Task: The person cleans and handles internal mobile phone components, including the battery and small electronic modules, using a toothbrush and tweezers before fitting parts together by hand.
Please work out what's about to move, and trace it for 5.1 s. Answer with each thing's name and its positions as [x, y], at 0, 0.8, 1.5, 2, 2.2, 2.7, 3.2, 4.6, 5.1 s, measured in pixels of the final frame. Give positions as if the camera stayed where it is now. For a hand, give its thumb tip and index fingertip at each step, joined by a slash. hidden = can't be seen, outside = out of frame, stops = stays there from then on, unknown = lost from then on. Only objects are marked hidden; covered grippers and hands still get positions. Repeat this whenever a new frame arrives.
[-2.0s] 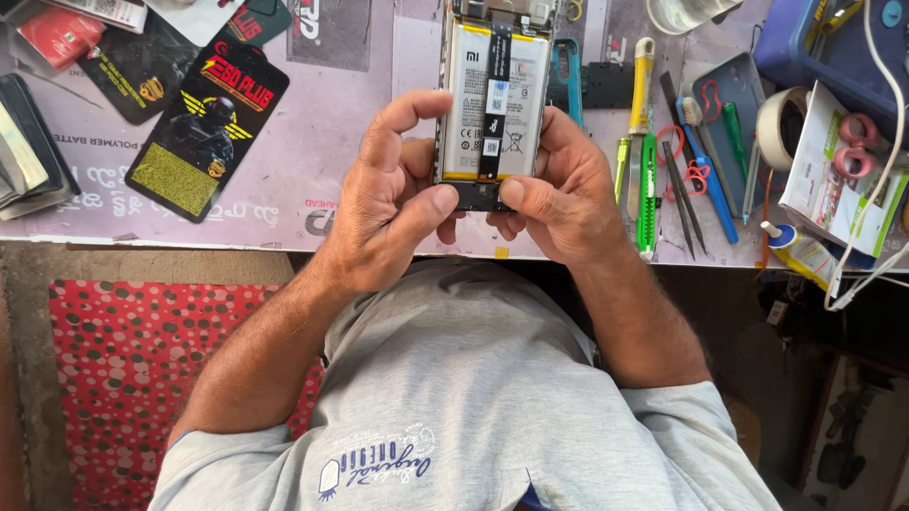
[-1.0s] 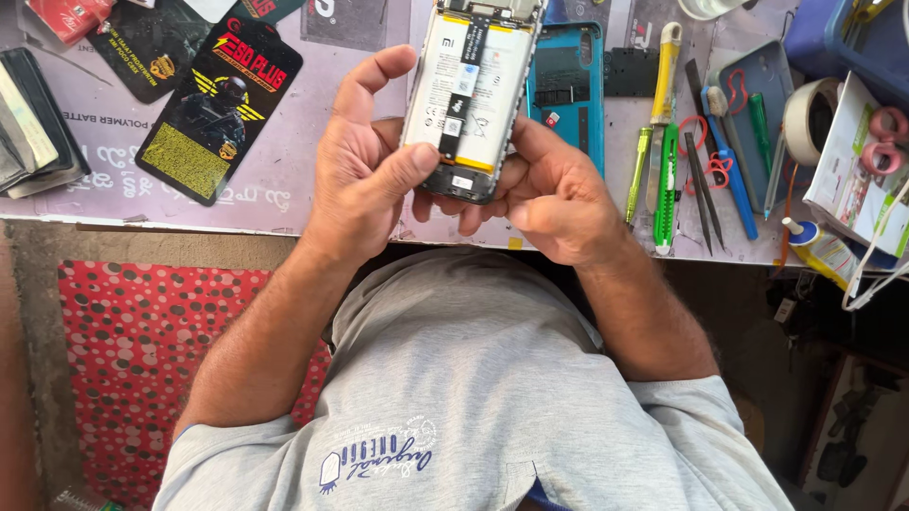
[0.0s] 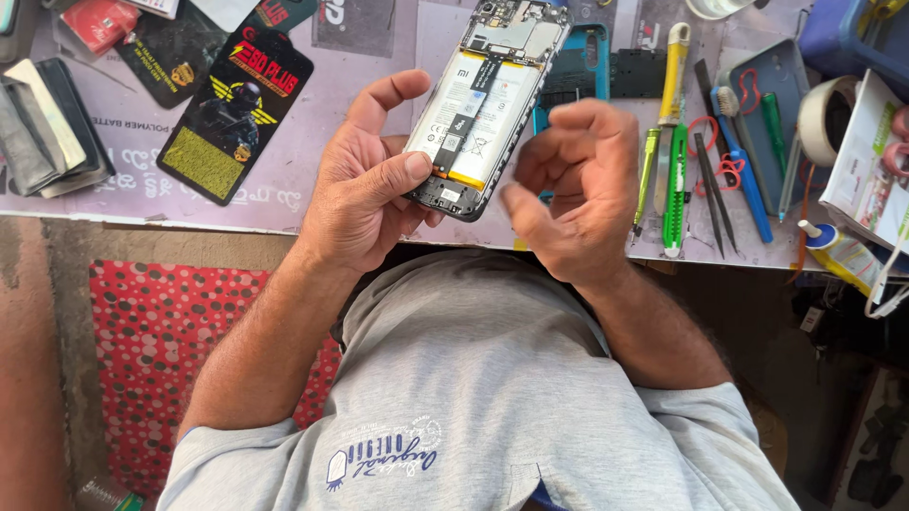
opened phone with exposed battery: [484, 105] [434, 79] [480, 277] [470, 286] [477, 285] [458, 290] [451, 288] [465, 73] [432, 38]
small black speaker module: [449, 196] [474, 180] hidden hidden hidden [476, 257] [472, 248] [511, 158] [462, 152]
left hand: [436, 142]/[428, 57] [452, 172]/[419, 107] [489, 284]/[468, 251] [480, 286]/[464, 273] [482, 285]/[467, 275] [466, 263]/[461, 245] [470, 248]/[468, 236] [520, 154]/[510, 100] [450, 153]/[453, 108]
right hand: [514, 181]/[560, 111] [478, 187]/[476, 143] [506, 286]/[507, 277] [501, 280]/[489, 270] [502, 274]/[493, 266] [493, 276]/[492, 266] [487, 274]/[482, 263] [537, 151]/[521, 151] [662, 150]/[692, 119]

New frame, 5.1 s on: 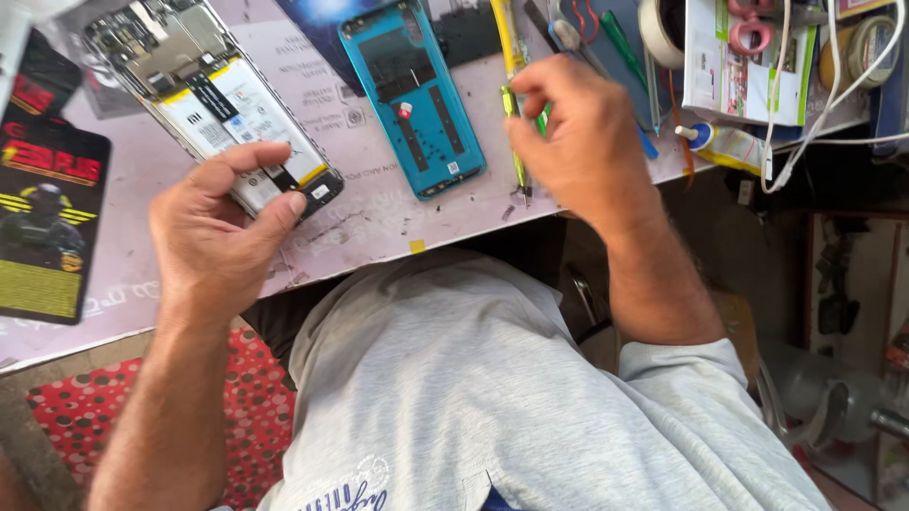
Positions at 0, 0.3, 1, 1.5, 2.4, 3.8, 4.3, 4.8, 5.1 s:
opened phone with exposed battery: [216, 102] [243, 127] [267, 147] [256, 163] stops
lime green precision screwdriver: [517, 145] [507, 130] [542, 104] [553, 92] [563, 106] [518, 94] [481, 123] [477, 129] [476, 135]
small black speaker module: [317, 193] [320, 210] [301, 228] stops
left hand: [300, 202]/[284, 156] [305, 213]/[300, 173] [303, 221]/[285, 154] [296, 233]/[285, 180] [295, 264]/[321, 245] [318, 234]/[314, 217] [396, 189]/[373, 174] [379, 176]/[365, 184] [384, 177]/[363, 186]
right hand: [513, 122]/[524, 85] [501, 134]/[504, 94] [532, 103]/[543, 94] [542, 99]/[576, 62] [557, 107]/[597, 64] [522, 90]/[566, 43] [484, 117]/[528, 64] [481, 122]/[520, 69] [475, 127]/[520, 72]

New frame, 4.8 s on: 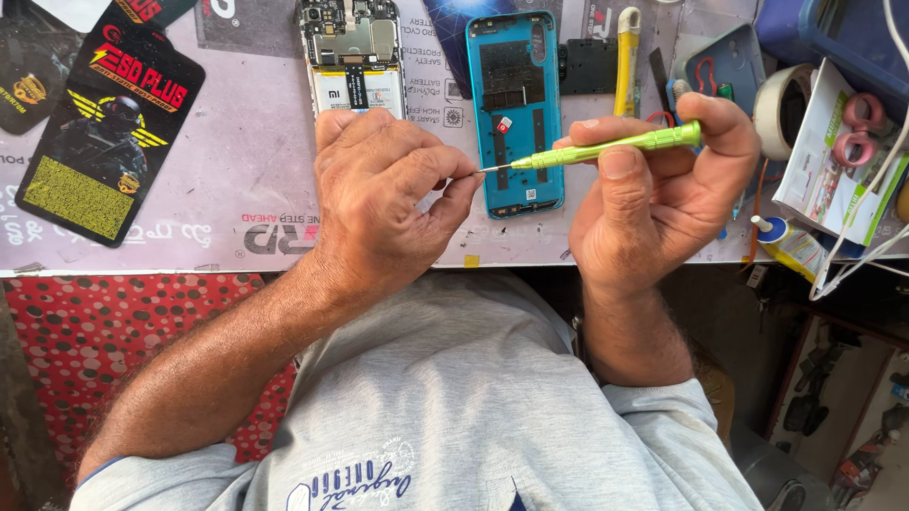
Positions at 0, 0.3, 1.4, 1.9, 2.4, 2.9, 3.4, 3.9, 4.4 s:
lime green precision screwdriver: [596, 150] [592, 156] [559, 172] [520, 196] [483, 214] [474, 215] [475, 209] [474, 209] [425, 222]
left hand: [476, 169]/[463, 176] [483, 172]/[463, 178] [402, 199]/[411, 179] [378, 242]/[403, 207] [381, 255]/[395, 214] [414, 264]/[388, 214] [417, 284]/[396, 211] [412, 289]/[397, 212] [408, 288]/[400, 218]
right hand: [622, 152]/[687, 108] [612, 155]/[685, 112] [569, 173]/[648, 137] [526, 198]/[586, 159] [487, 220]/[527, 171] [480, 224]/[514, 177] [477, 216]/[508, 176] [477, 214]/[504, 172] [430, 239]/[430, 212]

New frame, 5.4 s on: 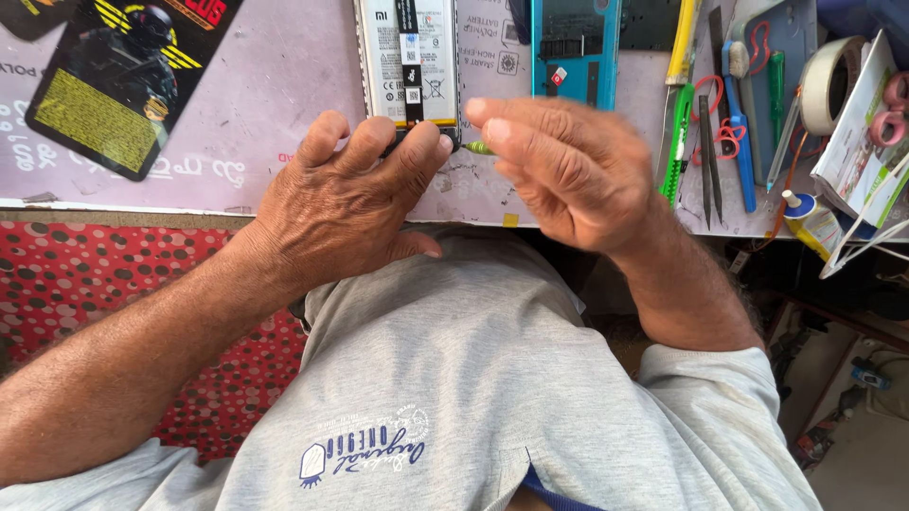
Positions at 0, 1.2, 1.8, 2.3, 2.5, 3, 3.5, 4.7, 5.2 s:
lime green precision screwdriver: [483, 148] [479, 147] [538, 144] [559, 111] [562, 110] [582, 103] [665, 80] [722, 130] [665, 84]
small black speaker module: [444, 136] [444, 136] [444, 136] [445, 132] [446, 130] [409, 64] hidden [320, 40] [320, 40]
left hand: [426, 255]/[438, 145] [434, 259]/[443, 145] [427, 215]/[433, 116] [422, 143]/[424, 122] [420, 143]/[418, 126] [367, 75]/[372, 80] [388, 90]/[397, 65] [523, 49]/[530, 53] [514, 48]/[523, 40]
right hand: [491, 163]/[494, 131] [490, 178]/[493, 145] [535, 158]/[563, 117] [555, 114]/[597, 59] [556, 108]/[604, 54] [583, 97]/[639, 42] [663, 73]/[739, 22] [717, 140]/[815, 100] [652, 93]/[711, 47]

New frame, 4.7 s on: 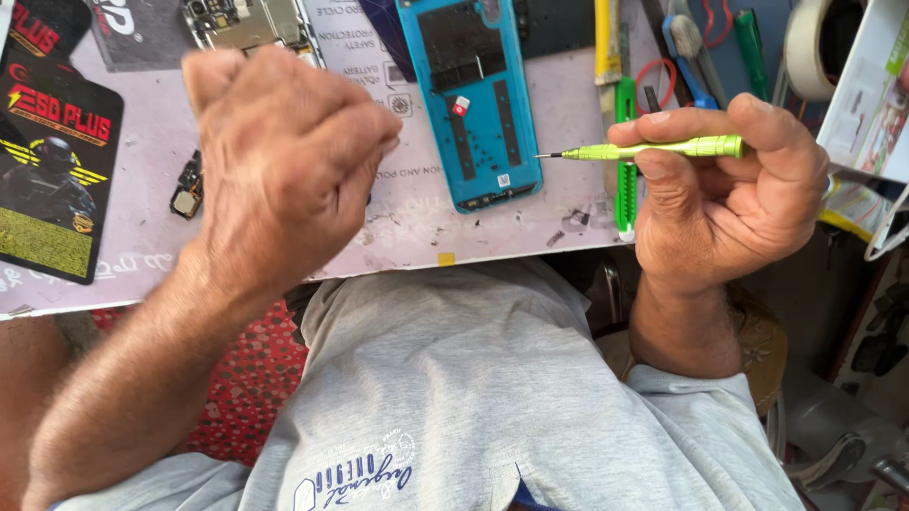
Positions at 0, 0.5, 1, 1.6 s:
lime green precision screwdriver: [642, 150] [541, 127] [497, 115] [533, 93]
left hand: [380, 133]/[381, 140] [372, 134]/[369, 131] [335, 117]/[342, 112] [366, 130]/[363, 114]
right hand: [646, 157]/[746, 97] [538, 135]/[572, 81] [493, 131]/[533, 74] [531, 100]/[594, 35]

